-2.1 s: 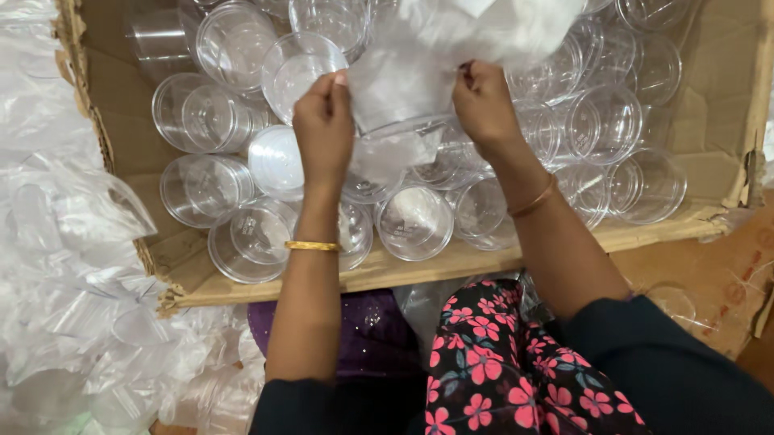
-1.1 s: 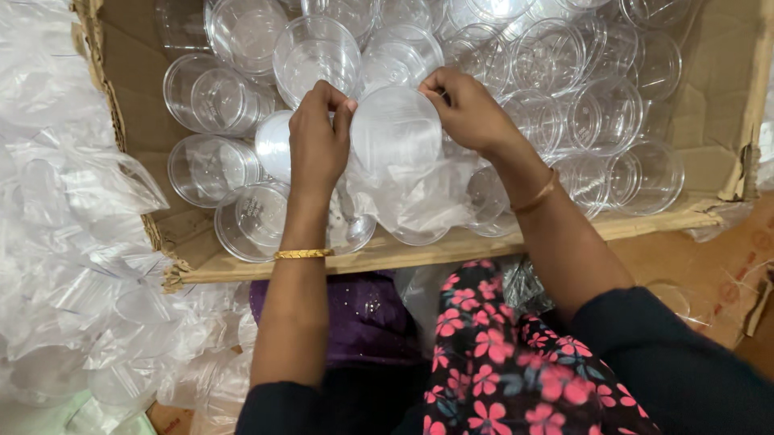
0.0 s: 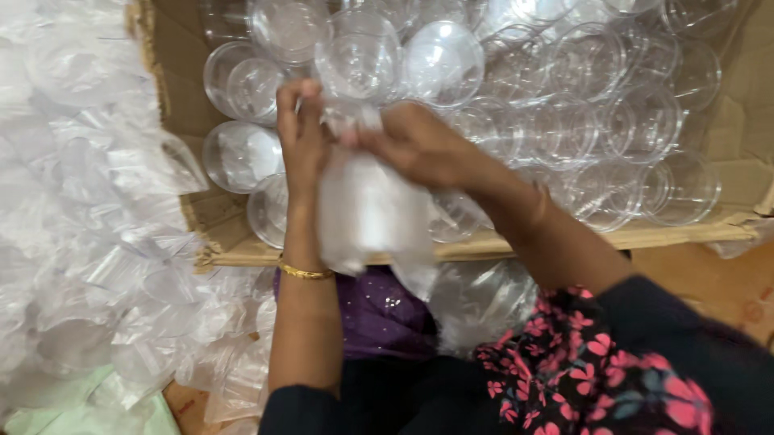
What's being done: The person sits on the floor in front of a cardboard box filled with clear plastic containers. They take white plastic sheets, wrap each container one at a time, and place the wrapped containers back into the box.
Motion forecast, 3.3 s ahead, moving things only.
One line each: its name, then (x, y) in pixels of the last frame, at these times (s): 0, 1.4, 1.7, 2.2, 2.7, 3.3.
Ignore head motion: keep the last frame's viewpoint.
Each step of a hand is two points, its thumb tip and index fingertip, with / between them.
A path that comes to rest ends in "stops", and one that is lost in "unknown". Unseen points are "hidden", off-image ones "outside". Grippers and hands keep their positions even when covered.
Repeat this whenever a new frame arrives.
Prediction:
thin translucent plastic bag: hidden (409, 189) (447, 202) (435, 167) (452, 183) (423, 82)
left hand: (320, 89)/(324, 88) (381, 211)/(375, 184) (408, 193)/(361, 111) (383, 140)/(379, 118) (380, 151)/(384, 167) (303, 67)/(292, 87)
right hand: (364, 135)/(383, 164) (428, 117)/(418, 106) (399, 127)/(426, 132) (430, 125)/(418, 104) (460, 111)/(458, 127) (478, 18)/(455, 7)

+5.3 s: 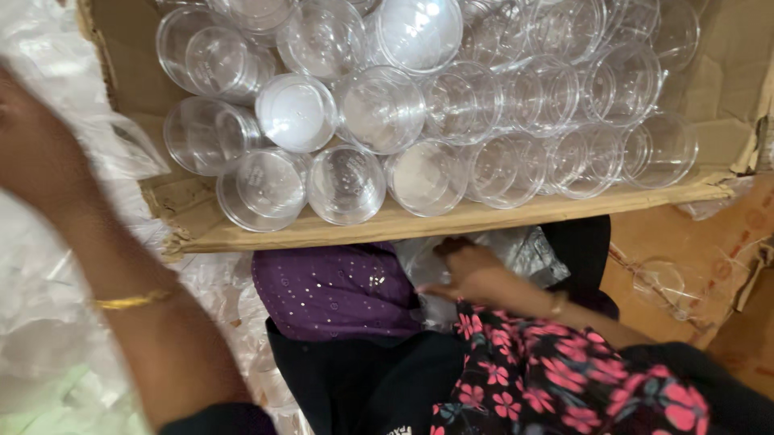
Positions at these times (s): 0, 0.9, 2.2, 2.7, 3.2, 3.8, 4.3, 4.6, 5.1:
bunch of thin plastic bags: (478, 268) (464, 216) (469, 194) (463, 197) (484, 205) (478, 214) (482, 220) (466, 223) (385, 147)
thin translucent plastic bag: hidden hidden hidden hidden hidden (500, 199) (504, 201) (508, 195) (429, 64)
left hand: (20, 37)/(23, 15) (425, 177)/(423, 153) (419, 168)/(433, 148) (445, 177)/(435, 161) (449, 175)/(448, 157) (449, 139)/(442, 129) (443, 126)/(456, 151) (414, 103)/(412, 133) outside
right hand: (431, 288)/(439, 251) (503, 135)/(473, 102) (471, 263)/(461, 238) (442, 272)/(428, 253) (513, 191)/(509, 141) (487, 143)/(484, 139) (511, 115)/(499, 111) (624, 86)/(586, 131) (473, 6)/outside

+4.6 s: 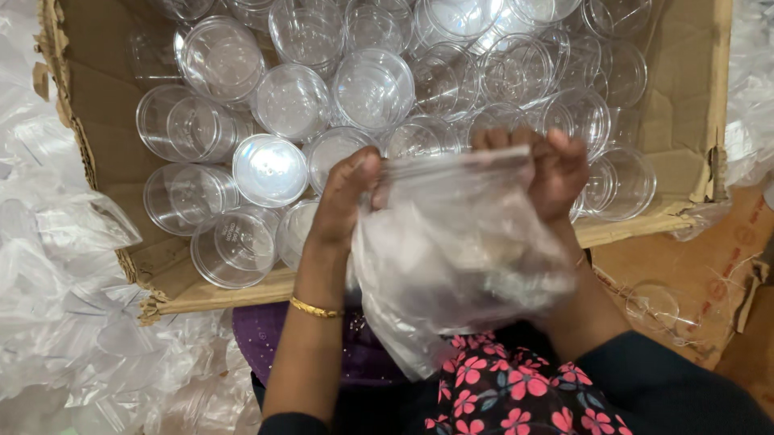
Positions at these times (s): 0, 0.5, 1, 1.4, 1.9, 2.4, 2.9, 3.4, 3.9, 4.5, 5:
bunch of thin plastic bags: (411, 272) (356, 194) (382, 234) (385, 245) (354, 229) (389, 229) (385, 227) (375, 222) (365, 240) (352, 221) (329, 197)
thin translucent plastic bag: (466, 236) (397, 111) (442, 163) (434, 153) (79, 176) hidden hidden hidden hidden hidden hidden
clear round plastic container: hidden (372, 83) (409, 132) (408, 145) (62, 169) hidden hidden hidden hidden hidden hidden
thin translucent plastic bag: hidden hidden hidden hidden hidden hidden (403, 207) (437, 219) (413, 219) (381, 124) (379, 76)
left hand: (370, 156)/(374, 181) (331, 60)/(319, 58) (364, 101)/(382, 101) (361, 125)/(366, 119) (295, 152)/(322, 141) (298, 137)/(339, 148) (343, 156)/(345, 152) (344, 155)/(348, 147) (296, 168)/(303, 186) (305, 159)/(306, 153) (268, 87)/(274, 83)
right hand: (562, 130)/(532, 172) (431, 59)/(412, 51) (450, 89)/(441, 90) (436, 96)/(413, 107) (67, 105)/(134, 134) (348, 170)/(339, 140) (377, 151)/(382, 144) (380, 149)/(374, 138) (454, 115)/(448, 149) (383, 122)/(377, 111) (343, 57)/(340, 28)

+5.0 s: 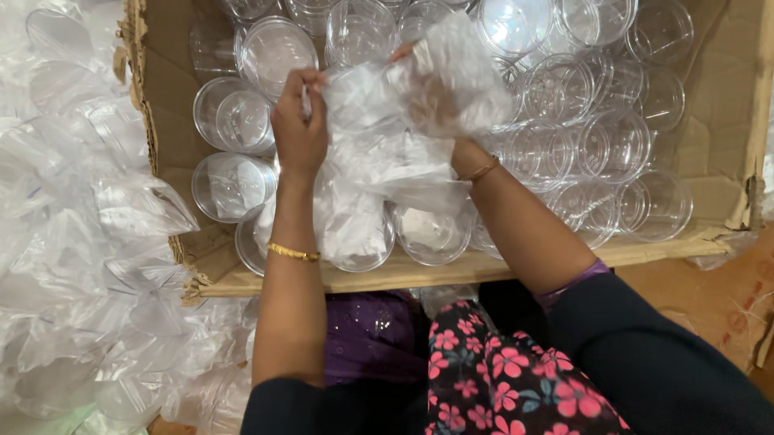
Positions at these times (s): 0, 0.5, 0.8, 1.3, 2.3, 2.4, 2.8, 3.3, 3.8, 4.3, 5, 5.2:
bunch of thin plastic bags: (363, 199) (374, 217) (355, 223) (367, 214) (362, 224) (358, 208) (367, 186) (383, 204) (355, 191) (359, 213) (365, 208) (371, 216)
thin translucent plastic bag: (423, 87) (341, 193) (115, 109) hidden hidden hidden hidden hidden hidden hidden hidden hidden
clear round plastic container: (360, 99) (331, 187) (85, 106) hidden hidden hidden hidden hidden hidden hidden hidden hidden
thin translucent plastic bag: hidden hidden hidden (403, 182) (432, 166) (428, 144) (425, 130) (419, 140) (373, 125) (369, 152) hidden hidden
clear round plastic container: hidden hidden hidden hidden hidden hidden hidden (408, 100) (350, 97) (360, 133) hidden hidden
left hand: (317, 90)/(322, 86) (333, 104)/(334, 95) (321, 128)/(318, 108) (334, 112)/(350, 116) (367, 126)/(350, 136) (368, 113)/(348, 110) (364, 96)/(367, 89) (365, 96)/(368, 75) (301, 77)/(311, 80) (313, 89)/(321, 115) (322, 94)/(349, 88) (340, 94)/(370, 92)
right hand: (391, 66)/(391, 39) (325, 133)/(320, 146) (132, 46)/(157, 60) (365, 134)/(366, 125) (485, 87)/(476, 93) (463, 85)/(460, 85) (433, 66)/(425, 55) (455, 82)/(447, 76) (379, 53)/(373, 43) (367, 82)/(355, 90) (336, 43)/(325, 38) (380, 124)/(376, 108)

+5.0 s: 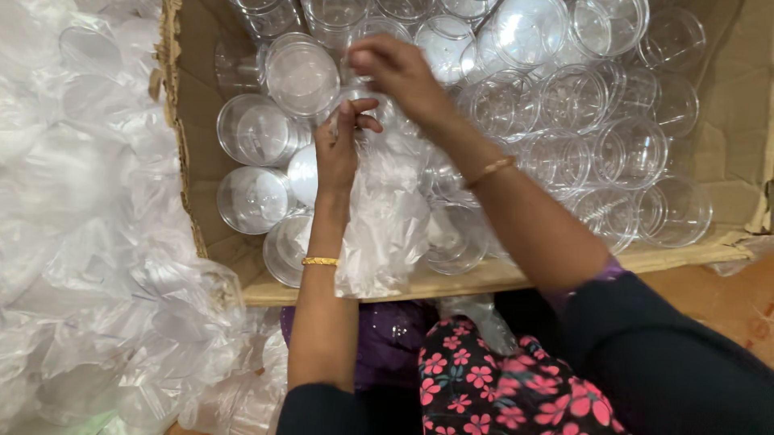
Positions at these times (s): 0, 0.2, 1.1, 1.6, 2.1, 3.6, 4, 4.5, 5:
bunch of thin plastic bags: (385, 217) (392, 225) (391, 220) (390, 200) (421, 229) (415, 211) (412, 223) (408, 223) (390, 191)
thin translucent plastic bag: hidden hidden (482, 166) (508, 145) (477, 161) hidden hidden hidden hidden
clear round plastic container: hidden hidden hidden (490, 103) (474, 134) hidden hidden hidden hidden
thin translucent plastic bag: hidden hidden hidden hidden hidden hidden (434, 169) (488, 168) (498, 150)
left hand: (344, 108)/(369, 102) (363, 108)/(390, 106) (400, 119)/(393, 135) (451, 86)/(445, 81) (433, 108)/(437, 121) (401, 115)/(417, 116) (422, 127)/(427, 132) (454, 130)/(439, 142) (464, 78)/(462, 62)
right hand: (360, 60)/(348, 55) (400, 136)/(395, 120) (580, 102)/(560, 114) (542, 68)/(538, 61) (519, 113)/(520, 109) (435, 145)/(429, 132) (451, 126)/(446, 125) (607, 116)/(591, 125) (547, 82)/(548, 78)

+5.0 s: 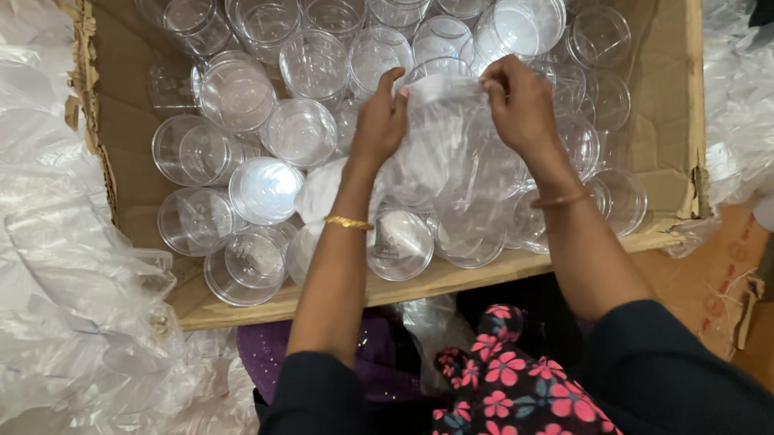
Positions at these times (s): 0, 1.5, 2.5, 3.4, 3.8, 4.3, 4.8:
bunch of thin plastic bags: (345, 199) (342, 181) (386, 241) (369, 271) (368, 295) (374, 239) (359, 242)
thin translucent plastic bag: (447, 151) outside hidden hidden hidden hidden hidden
clear round plastic container: (438, 99) outside hidden hidden hidden hidden hidden
thin translucent plastic bag: hidden hidden (397, 196) (426, 211) (427, 235) (441, 131) (395, 116)
left hand: (406, 83)/(403, 67) (267, 139)/(286, 113) (385, 153)/(394, 153) (340, 173)/(353, 185) (383, 198)/(367, 204) (343, 132)/(349, 120) (331, 134)/(333, 133)
right hand: (487, 81)/(487, 77) (19, 178)/(33, 148) (411, 152)/(411, 145) (525, 191)/(494, 194) (496, 196)/(499, 191) (421, 116)/(425, 108) (419, 116)/(422, 94)

